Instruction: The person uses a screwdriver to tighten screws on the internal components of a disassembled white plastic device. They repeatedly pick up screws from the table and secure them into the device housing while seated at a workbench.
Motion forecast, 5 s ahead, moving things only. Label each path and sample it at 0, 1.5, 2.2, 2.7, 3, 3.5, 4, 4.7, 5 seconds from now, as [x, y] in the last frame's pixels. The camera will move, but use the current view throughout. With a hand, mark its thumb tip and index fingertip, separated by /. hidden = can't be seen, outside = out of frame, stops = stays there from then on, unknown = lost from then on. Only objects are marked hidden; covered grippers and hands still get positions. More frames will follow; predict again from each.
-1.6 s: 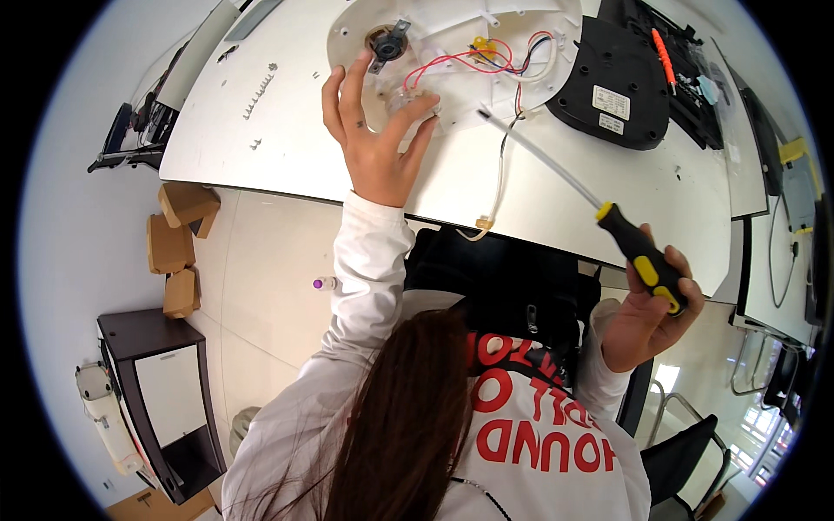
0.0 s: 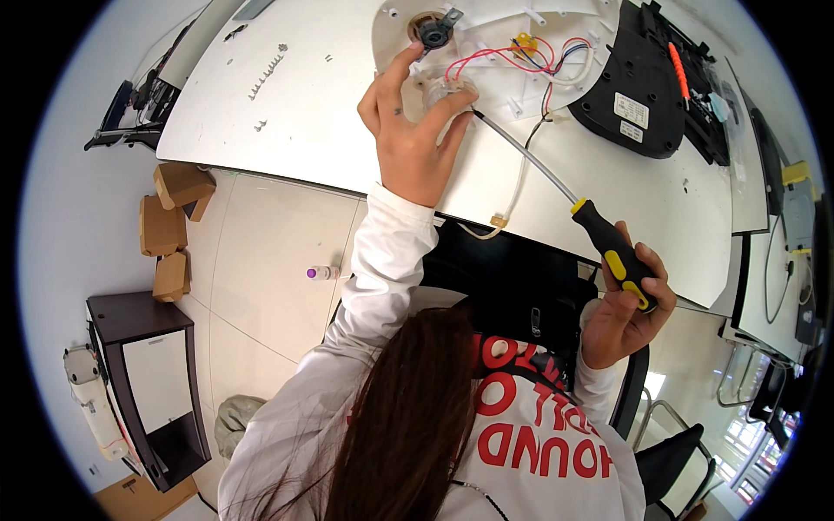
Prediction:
black and yellow screwdriver: [585, 214] [518, 242] [500, 241] [498, 235] [493, 241] [491, 232] [493, 236] [486, 236] [484, 236]
right hand: [629, 298]/[641, 278] [505, 342]/[515, 339] [501, 340]/[490, 352] [494, 336]/[496, 298] [483, 345]/[488, 329] [488, 339]/[489, 329] [487, 327]/[489, 321] [479, 326]/[478, 315] [469, 323]/[477, 303]

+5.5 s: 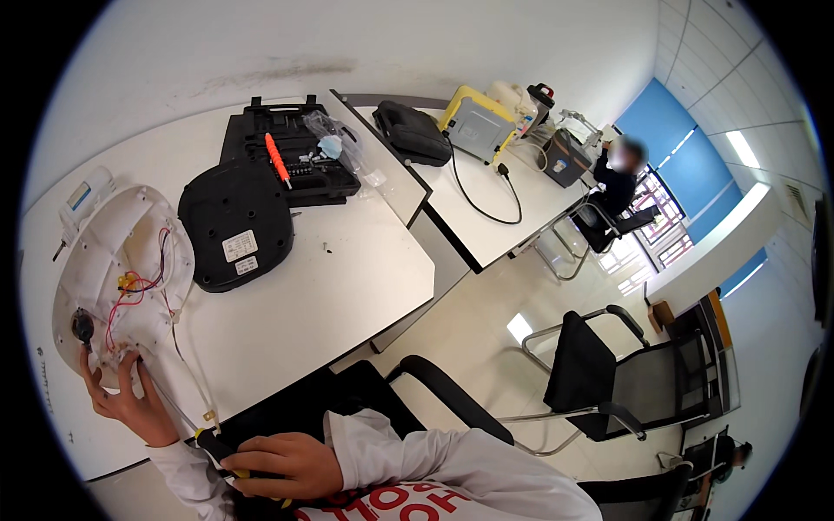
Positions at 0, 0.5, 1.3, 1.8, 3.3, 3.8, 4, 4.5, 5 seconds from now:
black and yellow screwdriver: [206, 439] [205, 437] [214, 440] [236, 411] [237, 375] [239, 381] [243, 386] [271, 378] [318, 310]
left hand: [131, 365]/[126, 352] [130, 365]/[125, 352] [127, 362]/[123, 354] [125, 360]/[122, 353] [125, 362]/[122, 358] [126, 362]/[123, 359] [128, 363]/[124, 359] [121, 394]/[114, 385] [103, 388]/[95, 376]
right hand: [260, 486]/[242, 480] [268, 488]/[242, 482] [274, 486]/[258, 480] [288, 462]/[286, 436] [285, 420]/[289, 391] [286, 422]/[290, 394] [288, 426]/[295, 397] [320, 406]/[337, 369] [382, 333]/[379, 303]

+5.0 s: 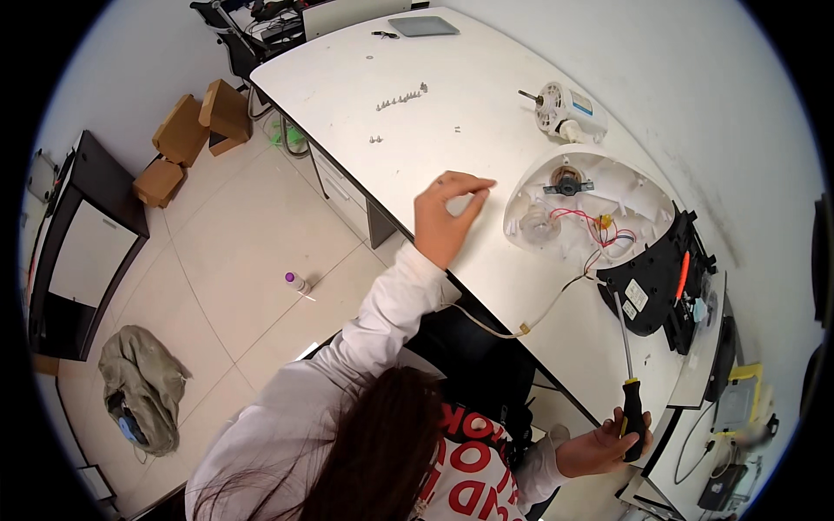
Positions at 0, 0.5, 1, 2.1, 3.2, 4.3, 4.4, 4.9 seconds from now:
black and yellow screwdriver: [632, 387] [626, 389] [625, 385] [606, 420] [660, 429] [622, 386] [624, 377] [640, 363]
small silver screw: [495, 182] [469, 121] hidden hidden hidden hidden hidden hidden
left hand: [482, 194]/[490, 183] [460, 125]/[464, 120] [453, 139]/[458, 135] [472, 131]/[464, 121] [491, 174]/[487, 170] [498, 235]/[519, 205] [495, 228]/[517, 200] [488, 231]/[512, 194]
right hand: [638, 439]/[649, 426] [638, 438]/[646, 424] [636, 434]/[643, 421] [612, 473]/[623, 458] [650, 463]/[658, 452] [640, 406]/[637, 399] [640, 402]/[638, 395] [641, 404]/[648, 393]

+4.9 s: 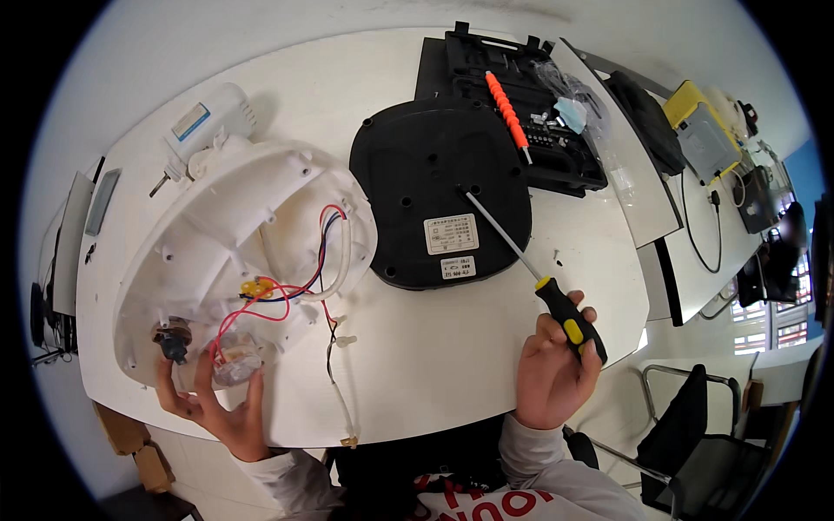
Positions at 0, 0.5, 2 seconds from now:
black and yellow screwdriver: [549, 289] [570, 322] [528, 355]
right hand: [592, 343]/[593, 314] [582, 409]/[591, 380] [535, 435]/[559, 400]

